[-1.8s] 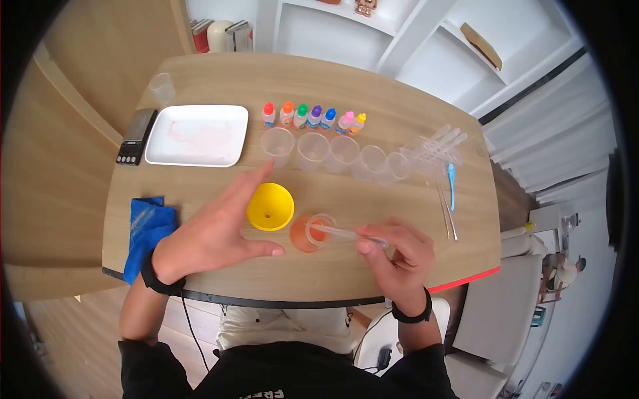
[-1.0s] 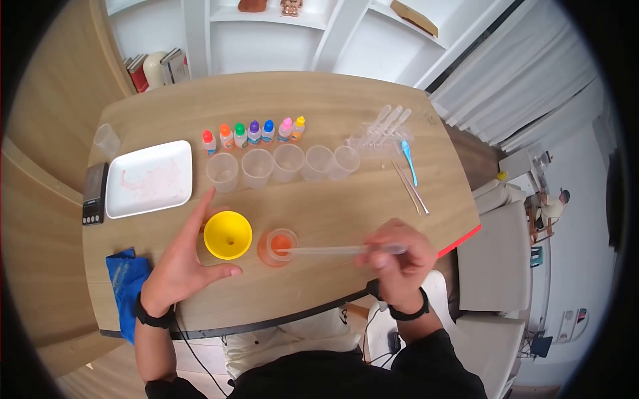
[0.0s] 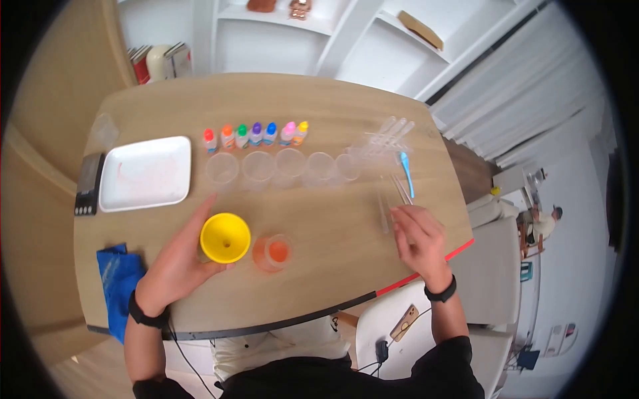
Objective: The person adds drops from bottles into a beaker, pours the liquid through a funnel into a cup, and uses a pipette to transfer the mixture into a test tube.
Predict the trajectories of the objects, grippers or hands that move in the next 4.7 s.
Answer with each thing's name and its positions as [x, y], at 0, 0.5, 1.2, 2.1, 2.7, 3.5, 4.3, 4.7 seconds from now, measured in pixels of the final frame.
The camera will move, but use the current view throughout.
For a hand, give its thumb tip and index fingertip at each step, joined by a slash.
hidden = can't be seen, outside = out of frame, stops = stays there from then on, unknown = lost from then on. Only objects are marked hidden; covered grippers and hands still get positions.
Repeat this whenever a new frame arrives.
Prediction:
yellow funnel: [225, 238] [218, 240] [255, 228] [310, 260] [310, 260] [288, 252] [285, 250] [285, 248]
clear glass beaker: [212, 254] [205, 254] [216, 244] [200, 277] [341, 310] [318, 231] [309, 239] [345, 206]
left hand: [228, 266]/[213, 193] [231, 262]/[218, 200] [233, 264]/[215, 199] [225, 304]/[196, 226] [321, 342]/[318, 253] [293, 273]/[283, 211] [292, 275]/[281, 211] [292, 294]/[261, 194]
right hand: [400, 226]/[395, 211] [235, 270]/[204, 211] [282, 264]/[264, 178] [316, 321]/[331, 247] [328, 321]/[336, 257] [342, 229]/[304, 215] [327, 244]/[292, 236] [334, 249]/[350, 160]

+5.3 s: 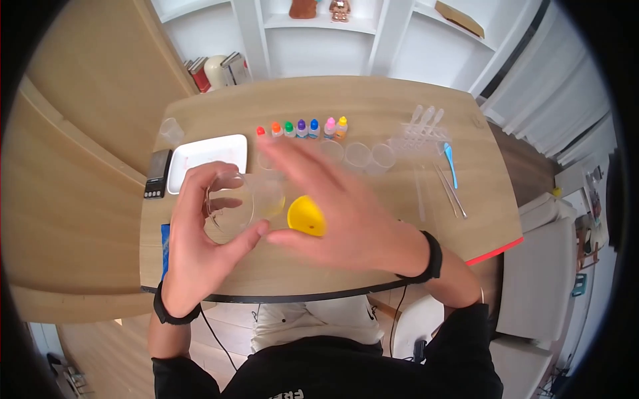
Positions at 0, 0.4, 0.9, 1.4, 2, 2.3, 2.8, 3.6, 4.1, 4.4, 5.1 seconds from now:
yellow funnel: [307, 216] [307, 216] [307, 216] [311, 222] [252, 227] [263, 225] [205, 200] [200, 197] stops
clear glass beaker: [240, 207] [259, 222] [272, 209] [272, 209] [272, 209] [269, 217] [244, 213] [218, 208] stops
dropper bottle with red cap: [262, 136] [262, 136] [262, 136] [262, 136] [262, 136] [262, 136] [262, 136] [262, 139] [258, 182] [258, 176] [273, 184]
red bottle cap: [261, 131] [261, 131] [261, 131] [261, 131] [261, 131] [261, 131] [261, 131] [274, 160] [285, 183] [278, 173] [282, 188]
left hand: [260, 225]/[232, 168] [267, 242]/[258, 206] [280, 253]/[264, 194] [311, 252]/[325, 195] [263, 248]/[253, 198] [274, 242]/[271, 196] [216, 216]/[205, 174] [265, 232]/[250, 193] [270, 199]/[256, 171] [268, 189]/[260, 167] [279, 201]/[274, 179]
right hand: [274, 221]/[260, 137] [352, 173]/[356, 147] [355, 183]/[359, 160] [353, 182]/[356, 162] [354, 182]/[355, 163] [355, 183]/[356, 162] [352, 126]/[351, 108] [262, 141]/[264, 135] [258, 174]/[262, 168] [258, 169]/[276, 162] [278, 180]/[286, 170]

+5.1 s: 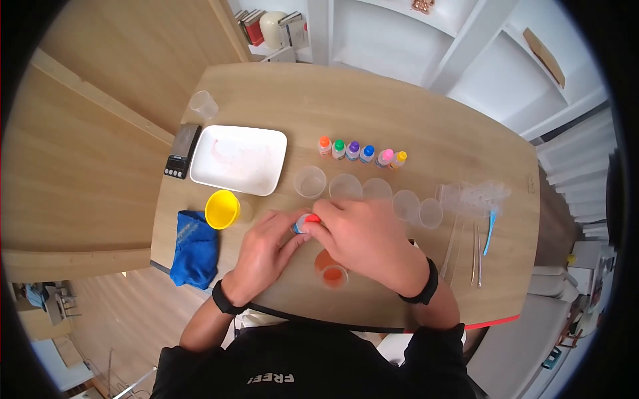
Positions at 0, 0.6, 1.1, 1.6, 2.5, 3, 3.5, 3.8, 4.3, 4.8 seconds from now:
dropper bottle with red cap: [303, 224] [298, 214] [292, 194] [297, 182] [306, 183] [307, 183] [305, 182] [303, 184] [285, 180] [317, 209]
red bottle cap: [313, 218] hidden hidden hidden hidden hidden hidden hidden [372, 160] [337, 198]
left hand: [305, 240]/[306, 215] [303, 227]/[298, 202] [288, 206]/[289, 185] [304, 188]/[284, 184] [310, 186]/[290, 187] [311, 188]/[291, 189] [311, 185]/[290, 187] [308, 189]/[292, 184] [285, 192]/[280, 172] [318, 227]/[319, 192]
right hand: [309, 228]/[321, 217] [326, 215]/[323, 211] [394, 180]/[395, 174] [411, 184]/[419, 178] [415, 179]/[423, 177] [415, 173]/[421, 169] [420, 175]/[425, 173] [424, 178]/[428, 174] [414, 174]/[413, 163] [358, 214]/[356, 200]

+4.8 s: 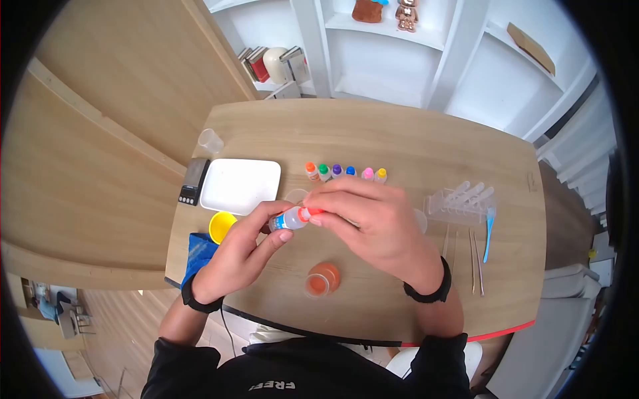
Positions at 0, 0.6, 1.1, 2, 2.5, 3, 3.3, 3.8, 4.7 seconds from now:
dropper bottle with red cap: [290, 219] [306, 222] [304, 211] [313, 209] [317, 197] [295, 171] stops
red bottle cap: [313, 211] [328, 213] [321, 207] [324, 196] [326, 190] [286, 167] [295, 171] stops
dropper bottle with orange cap: [312, 173] [312, 173] [312, 173] [312, 173] [312, 173] [312, 173] [312, 173] [311, 171] [345, 195]
orange bottle cap: [310, 167] [310, 167] [310, 167] [310, 167] [310, 167] [310, 167] [310, 167] [308, 164] [354, 182]
left hand: [291, 234]/[292, 205] [304, 237]/[307, 210] [307, 229]/[307, 201] [314, 223]/[320, 197] [316, 210]/[322, 184] [290, 176]/[289, 161] [299, 182]/[299, 164] [309, 171]/[306, 162] [342, 221]/[345, 180]
right hand: [314, 218]/[310, 205] [316, 220]/[333, 215] [313, 218]/[329, 212] [319, 212]/[332, 200] [325, 202]/[349, 190] [357, 181]/[378, 176] [360, 180]/[381, 174] [365, 178]/[385, 173] [332, 202]/[356, 197]

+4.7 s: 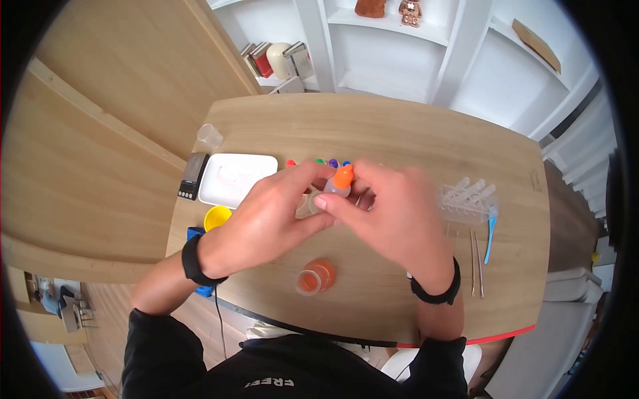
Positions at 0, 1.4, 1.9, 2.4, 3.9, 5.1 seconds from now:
dropper bottle with orange cap: [334, 190] [309, 202] [308, 202] [307, 203] [319, 205] [304, 200]
orange bottle cap: [343, 177] [324, 200] [327, 199] [329, 196] [388, 176] [328, 196]
left hand: [332, 217]/[336, 175] [318, 214]/[319, 190] [316, 218]/[324, 196] [313, 213]/[318, 191] [304, 208]/[317, 192] [308, 213]/[306, 187]
right hand: [320, 197]/[346, 193] [328, 202]/[325, 198] [311, 198]/[321, 191] [325, 197]/[331, 197] [376, 176]/[376, 170] [330, 201]/[320, 189]

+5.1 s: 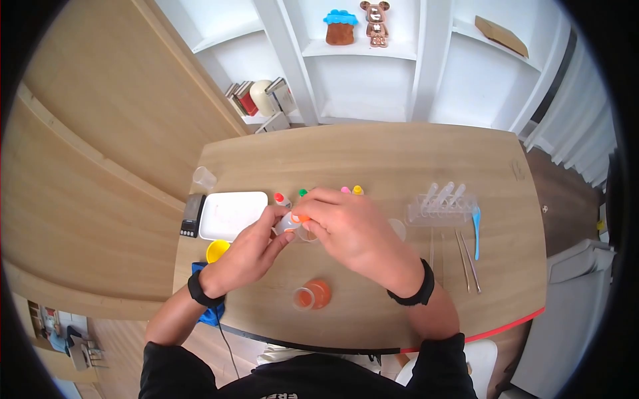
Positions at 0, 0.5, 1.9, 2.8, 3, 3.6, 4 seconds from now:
dropper bottle with orange cap: [287, 224] [290, 232] [293, 226] [292, 200] [295, 201] hidden hidden
orange bottle cap: [302, 217] hidden hidden [288, 195] [291, 196] hidden hidden
left hand: [293, 236]/[289, 214] [295, 246]/[295, 218] [295, 235]/[298, 210] [292, 202]/[289, 190] [294, 203]/[292, 192] [300, 199]/[298, 190] [288, 205]/[283, 188]
right hand: [308, 222]/[298, 213] [298, 221]/[313, 221] [296, 219]/[303, 206] [345, 181]/[355, 171] [346, 181]/[355, 170] [342, 184]/[358, 176] [309, 224]/[322, 205]

